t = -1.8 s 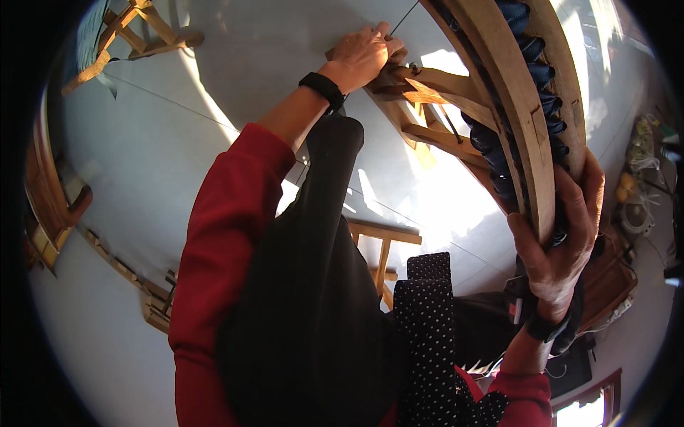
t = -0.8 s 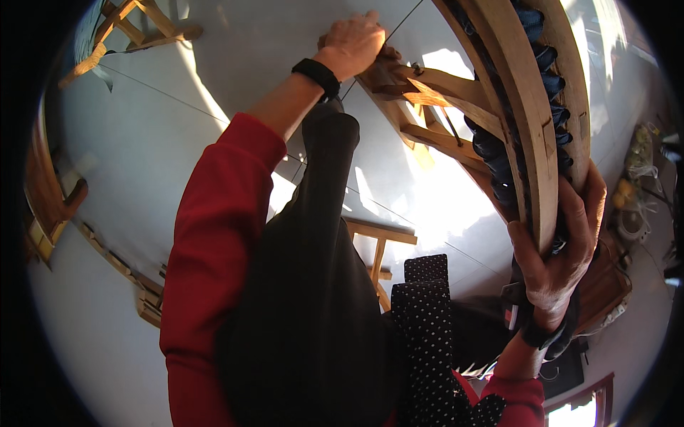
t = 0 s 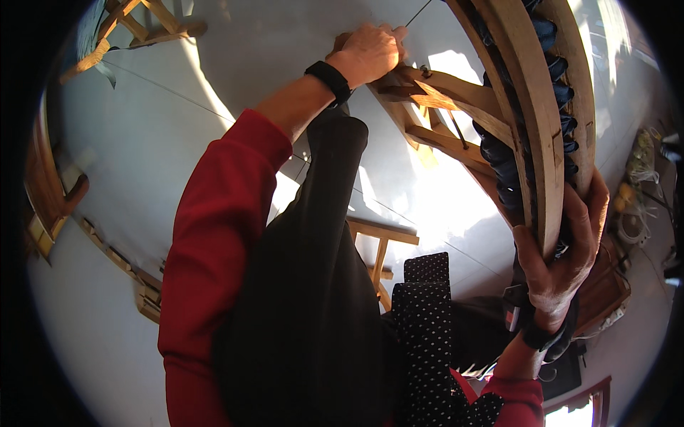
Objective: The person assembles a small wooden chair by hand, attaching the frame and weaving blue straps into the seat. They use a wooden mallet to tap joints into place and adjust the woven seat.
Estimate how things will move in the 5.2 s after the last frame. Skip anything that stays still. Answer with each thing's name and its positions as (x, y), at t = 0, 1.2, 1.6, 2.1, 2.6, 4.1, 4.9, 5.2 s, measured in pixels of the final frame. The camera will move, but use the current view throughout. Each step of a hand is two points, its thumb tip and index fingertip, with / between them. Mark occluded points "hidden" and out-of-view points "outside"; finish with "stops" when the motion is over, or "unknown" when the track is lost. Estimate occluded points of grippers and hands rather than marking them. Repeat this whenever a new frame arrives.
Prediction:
brown cloth: (344, 43) (403, 56) (408, 55) (405, 54) (396, 53) (366, 107) (372, 103) (345, 42)
left hand: (380, 56)/(386, 55) (398, 47)/(401, 46) (397, 52)/(399, 51) (396, 50)/(400, 49) (392, 48)/(397, 45) (376, 81)/(380, 77) (374, 71)/(379, 64) (347, 33)/(346, 28)

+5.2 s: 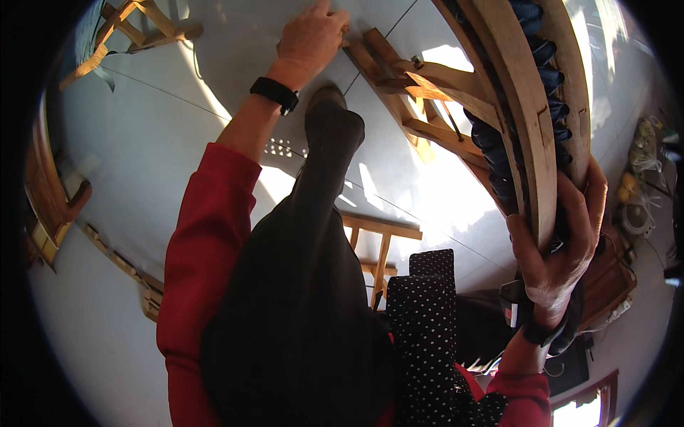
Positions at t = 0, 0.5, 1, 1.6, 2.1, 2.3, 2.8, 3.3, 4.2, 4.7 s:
brown cloth: (340, 38) (360, 36) (384, 40) (339, 41) (319, 29) (336, 34) (373, 38) (341, 47) (319, 67) (314, 81)
left hand: (341, 30)/(340, 25) (360, 32)/(363, 25) (385, 41)/(384, 29) (381, 40)/(382, 39) (363, 22)/(363, 21) (373, 48)/(374, 45) (362, 34)/(366, 29) (346, 34)/(344, 33) (328, 48)/(331, 48) (317, 56)/(316, 53)

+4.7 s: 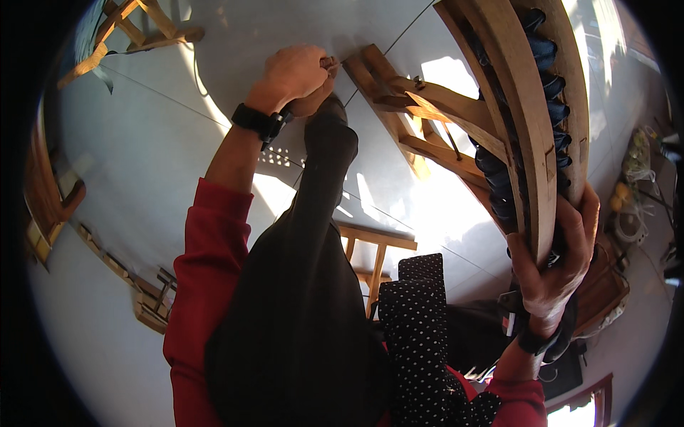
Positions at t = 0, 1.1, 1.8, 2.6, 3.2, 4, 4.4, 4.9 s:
brown cloth: (314, 94) (338, 73) (341, 67) (397, 67) (383, 45) (395, 49) (395, 55) (353, 36)
left hand: (318, 69)/(316, 66) (384, 66)/(386, 62) (390, 62)/(388, 61) (389, 59)/(389, 57) (376, 41)/(376, 37) (390, 48)/(389, 44) (389, 53)/(390, 48) (357, 32)/(355, 25)

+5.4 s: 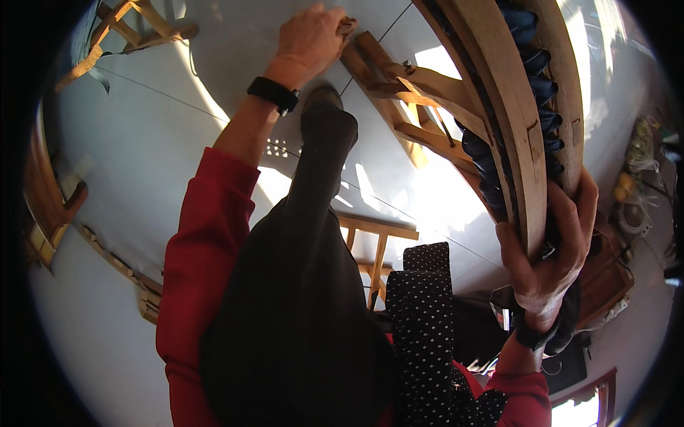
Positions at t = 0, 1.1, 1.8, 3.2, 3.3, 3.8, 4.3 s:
wooden folding stool with blue woven seat: (479, 109) (487, 107) (493, 109) (510, 129) (503, 122) (500, 143) (509, 173)
brown cloth: (344, 30) (351, 26) (332, 41) (250, 61) (191, 99) hidden (285, 299)
left hand: (338, 32)/(336, 23) (351, 37)/(350, 28) (335, 48)/(343, 41) (252, 24)/(228, 21) (188, 30)/(184, 33) unknown
right hand: (506, 233)/(540, 182) (515, 232)/(548, 181) (520, 229)/(551, 179) (527, 183)/(554, 144) (518, 181)/(546, 138) (486, 188)/(531, 145) (482, 219)/(535, 185)

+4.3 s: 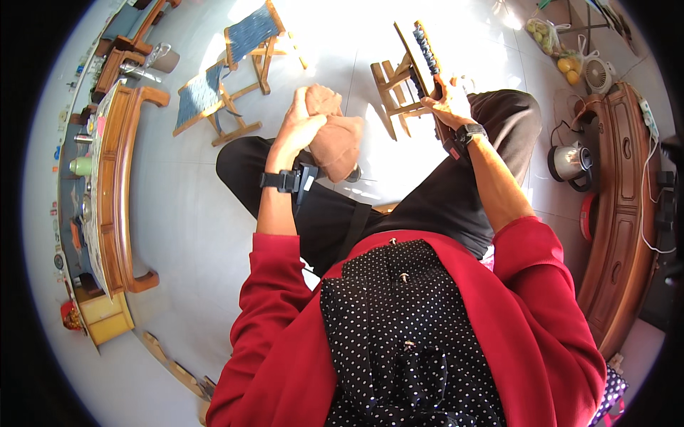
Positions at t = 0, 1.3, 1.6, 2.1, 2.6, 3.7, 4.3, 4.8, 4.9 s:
wooden folding stool with blue woven seat: (413, 75) (431, 68) (438, 65) (438, 58) (436, 58) (436, 52) (430, 62) (392, 68) (388, 71)
brown cloth: (333, 133) (373, 117) (385, 102) (387, 114) (392, 112) (379, 98) (383, 105) (344, 93) (339, 99)
left hand: (325, 113)/(316, 87) (380, 119)/(374, 108) (378, 112)/(383, 98) (388, 111)/(394, 104) (391, 110)/(402, 99) (390, 107)/(399, 93) (391, 102)/(383, 97) (360, 88)/(345, 82) (352, 94)/(340, 88)
right hand: (423, 101)/(434, 76) (442, 69)/(456, 56) (450, 70)/(465, 61) (444, 70)/(455, 58) (443, 66)/(457, 56) (437, 61)/(451, 55) (442, 53)/(449, 50) (426, 72)/(441, 58) (424, 73)/(438, 60)

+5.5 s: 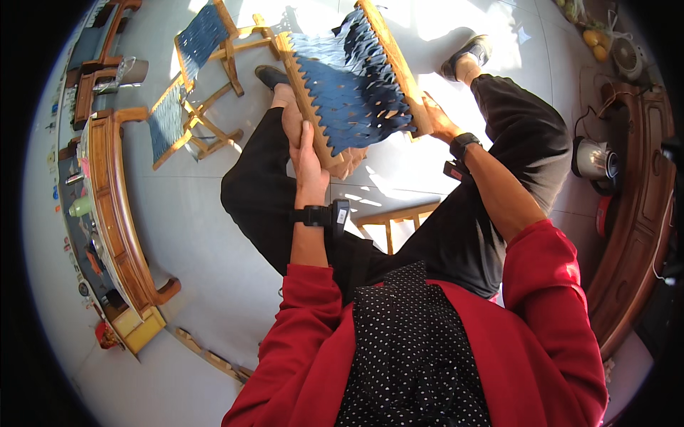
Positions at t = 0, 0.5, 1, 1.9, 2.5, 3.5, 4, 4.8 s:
wooden folding stool with blue woven seat: (351, 88) (350, 78) (373, 81) (384, 70) (380, 74) (383, 71) (381, 70) (377, 70)
brown cloth: (337, 160) (311, 112) (331, 108) (275, 105) (348, 144) (380, 157) (371, 141) (370, 141)
left hand: (305, 122)/(308, 114) (297, 49)/(303, 39) (287, 59)/(295, 51) (251, 79)/(264, 78) (370, 166)/(357, 135) (357, 147)/(353, 139) stops
right hand: (400, 101)/(401, 89) (389, 85)/(384, 81) (406, 148)/(418, 122) (406, 138)/(408, 146) (394, 143)/(375, 152) (367, 128)/(361, 137) (375, 139)/(368, 137) (375, 142)/(368, 136)

